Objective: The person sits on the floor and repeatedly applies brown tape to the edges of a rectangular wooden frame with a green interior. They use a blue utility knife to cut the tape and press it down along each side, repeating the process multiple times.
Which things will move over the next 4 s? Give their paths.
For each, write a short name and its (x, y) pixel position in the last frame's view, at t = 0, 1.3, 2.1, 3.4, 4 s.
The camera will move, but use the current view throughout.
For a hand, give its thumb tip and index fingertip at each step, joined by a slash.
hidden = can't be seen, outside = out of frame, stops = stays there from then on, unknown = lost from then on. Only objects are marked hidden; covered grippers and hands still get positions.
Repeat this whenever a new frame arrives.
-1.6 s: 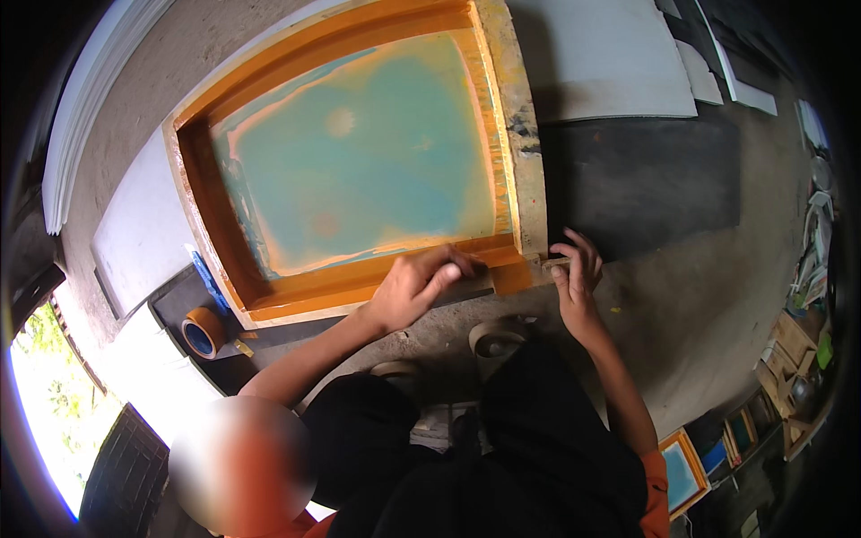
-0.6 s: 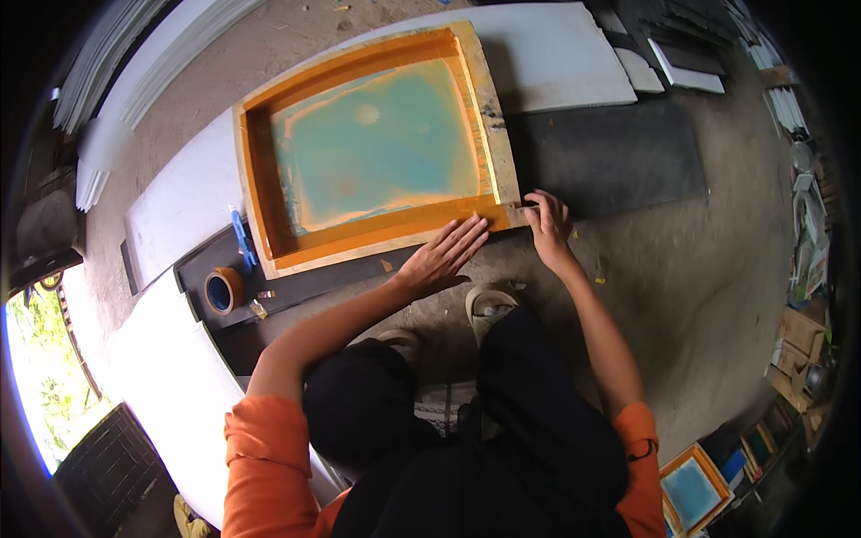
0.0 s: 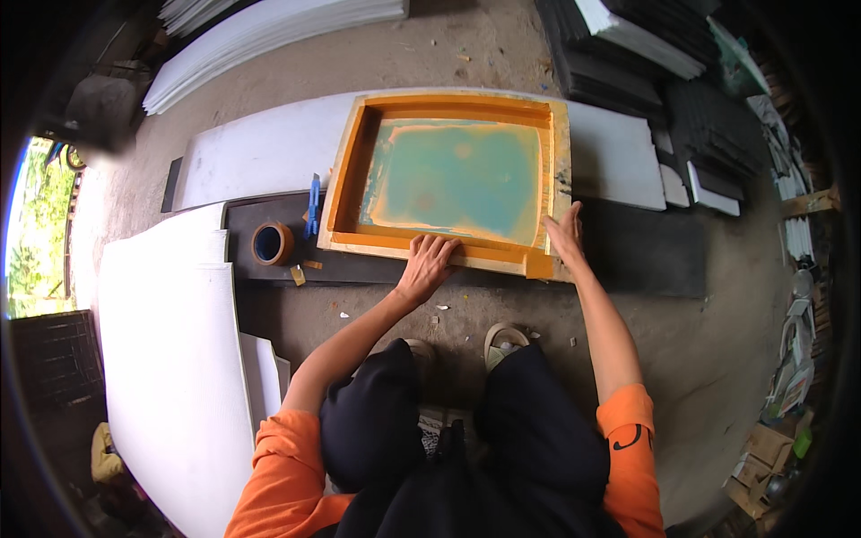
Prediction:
wooden frame with green screen: (451, 182) (481, 77) (459, 183) (458, 173) (458, 173)
left hand: (454, 270)/(458, 242) (331, 137)/(327, 128) (385, 202)/(363, 189) (284, 269)/(272, 249) (279, 274)/(279, 264)
right hand: (544, 216)/(579, 202) (605, 148)/(655, 122) (534, 197)/(557, 183) (314, 206)/(291, 200) (301, 217)/(287, 218)

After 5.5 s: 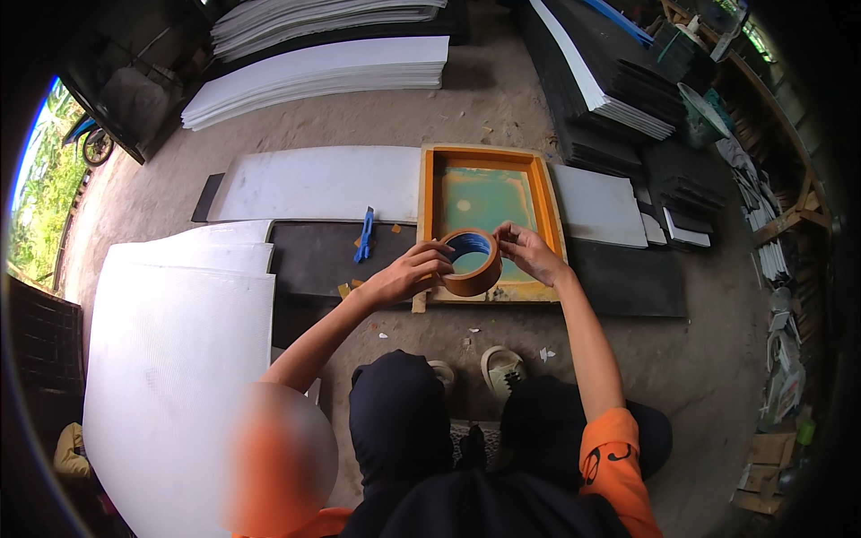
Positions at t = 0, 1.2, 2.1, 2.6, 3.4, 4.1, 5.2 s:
roll of brown tape: (470, 262) (390, 269) (383, 276) (375, 287) (383, 289) (390, 294) (403, 293)
blue utility knife: (365, 234) (365, 234) (365, 234) (365, 234) (365, 234) (365, 234) (437, 299)
left hand: (438, 286)/(449, 272) (418, 278)/(394, 270) (407, 271)/(388, 277) (394, 278)/(380, 282) (401, 278)/(385, 283) (349, 265)/(353, 266) (432, 285)/(421, 269)
right hand: (500, 243)/(494, 238) (566, 296)/(574, 288) (553, 298)/(572, 292) (555, 297)/(572, 293) (425, 308)/(434, 280) (393, 239)/(399, 239) (436, 308)/(446, 311)

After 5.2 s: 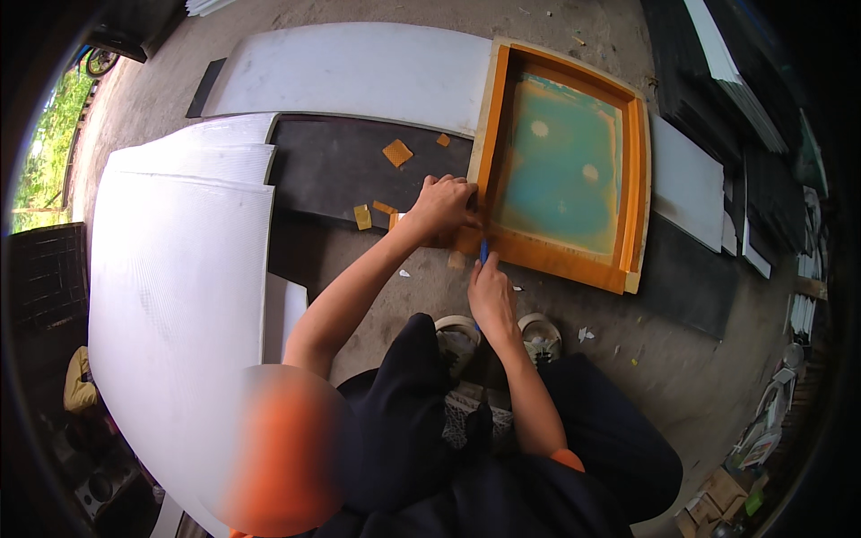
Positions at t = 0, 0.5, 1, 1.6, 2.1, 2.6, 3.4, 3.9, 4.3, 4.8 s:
roll of brown tape: (437, 230) (438, 231) (428, 229) (425, 235) (386, 216) (385, 156) (384, 166) stops
blue utility knife: (483, 256) (479, 254) (534, 260) (570, 245) (571, 244) (421, 182) (408, 191) stops
strip of brown tape: (552, 260) (552, 260) (552, 260) (552, 260) (552, 260) (552, 260) (559, 261) (557, 259) (582, 256) (684, 307)
left hand: (478, 227)/(467, 202) (474, 224)/(465, 201) (465, 217)/(446, 199) (437, 232)/(418, 225) (389, 220)/(370, 214) (401, 182)/(391, 171) (479, 231)/(479, 217) (481, 230)/(480, 216) (488, 220)/(478, 205) (517, 194)/(497, 163)
right hand: (478, 262)/(488, 266) (475, 260)/(484, 263) (523, 255)/(535, 262) (547, 246)/(569, 243) (552, 239)/(571, 239) (413, 176)/(433, 170) (620, 272)/(618, 261) (616, 271)/(620, 267) (649, 268)/(653, 264) (749, 291)/(756, 285)

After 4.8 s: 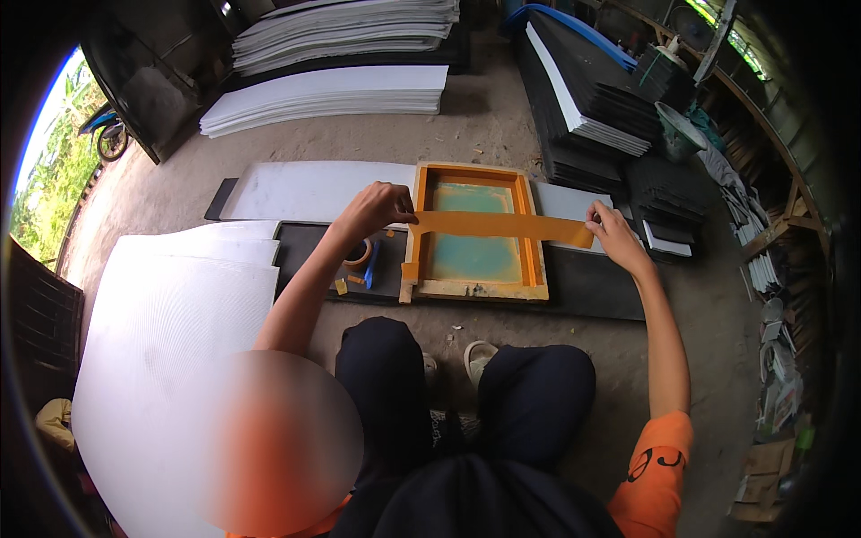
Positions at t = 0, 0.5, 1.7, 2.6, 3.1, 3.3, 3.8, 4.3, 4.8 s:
strip of brown tape: (503, 226) (501, 231) (476, 275) (474, 271) (475, 272) (475, 273) (475, 273) (477, 271) (493, 260)
left hand: (416, 219)/(406, 210) (411, 216)/(408, 208) (421, 283)/(415, 279) (415, 281)/(416, 280) (415, 284)/(416, 283) (417, 289)/(415, 286) (416, 289)/(416, 286) (411, 288)/(412, 284) (488, 291)/(509, 291)
right hand: (590, 223)/(594, 218) (593, 227)/(596, 222) (536, 289)/(540, 289) (529, 288)/(531, 287) (530, 289)/(529, 287) (530, 290)/(529, 287) (531, 290)/(529, 286) (533, 286)/(530, 276) (535, 278)/(544, 264)

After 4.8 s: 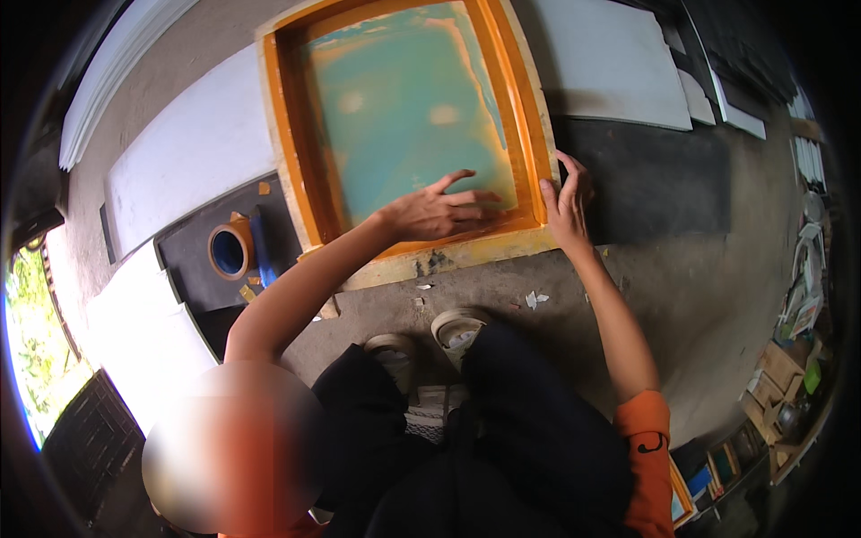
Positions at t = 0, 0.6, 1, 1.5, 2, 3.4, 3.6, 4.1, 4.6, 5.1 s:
left hand: (461, 225)/(498, 221) (508, 229)/(530, 231) (525, 217)/(514, 186) (517, 205)/(507, 182) (404, 197)/(406, 173) (302, 219)/(301, 214) stops
right hand: (543, 182)/(559, 154) (540, 185)/(558, 156) (538, 184)/(557, 156) (536, 183)/(556, 156) (527, 196)/(518, 166) (401, 242)/(392, 242) (395, 244)/(394, 244) (392, 242)/(382, 248) (421, 256)/(415, 243) (356, 269)/(358, 264)

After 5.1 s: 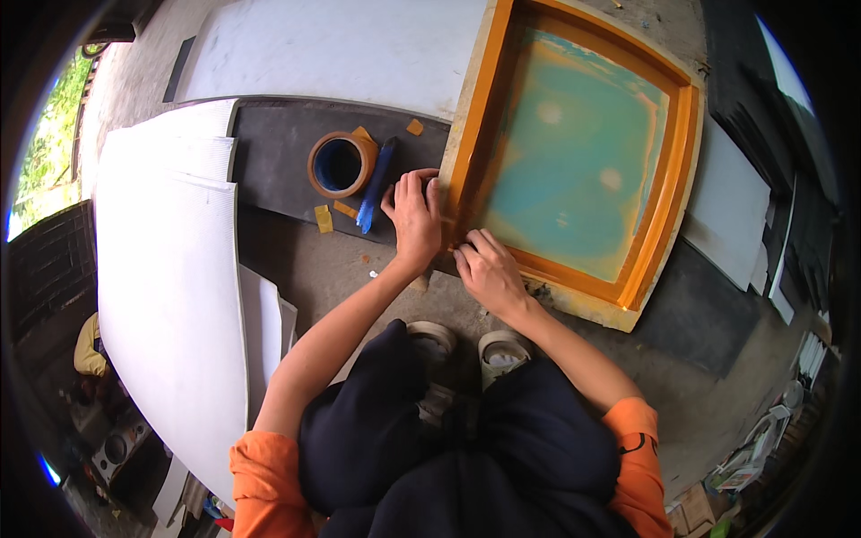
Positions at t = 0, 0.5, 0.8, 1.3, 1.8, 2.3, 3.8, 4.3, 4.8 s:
roll of brown tape: (342, 164) (342, 164) (342, 164) (342, 164) (342, 164) (342, 164) (342, 164) (338, 158) (370, 195)
left hand: (434, 182)/(433, 175) (432, 177)/(432, 172) (431, 180)/(430, 175) (431, 182)/(431, 176) (489, 282)/(510, 237) (478, 284)/(497, 253) (427, 235)/(422, 205) (344, 185)/(344, 172) (330, 176)/(349, 181)
right hand: (459, 256)/(461, 251) (489, 247)/(495, 246) (528, 272)/(538, 269) (452, 251)/(459, 250) (584, 291)/(593, 289) (543, 299)/(547, 273) (567, 266)/(593, 235) (413, 152)/(410, 135) (397, 255)/(393, 157)

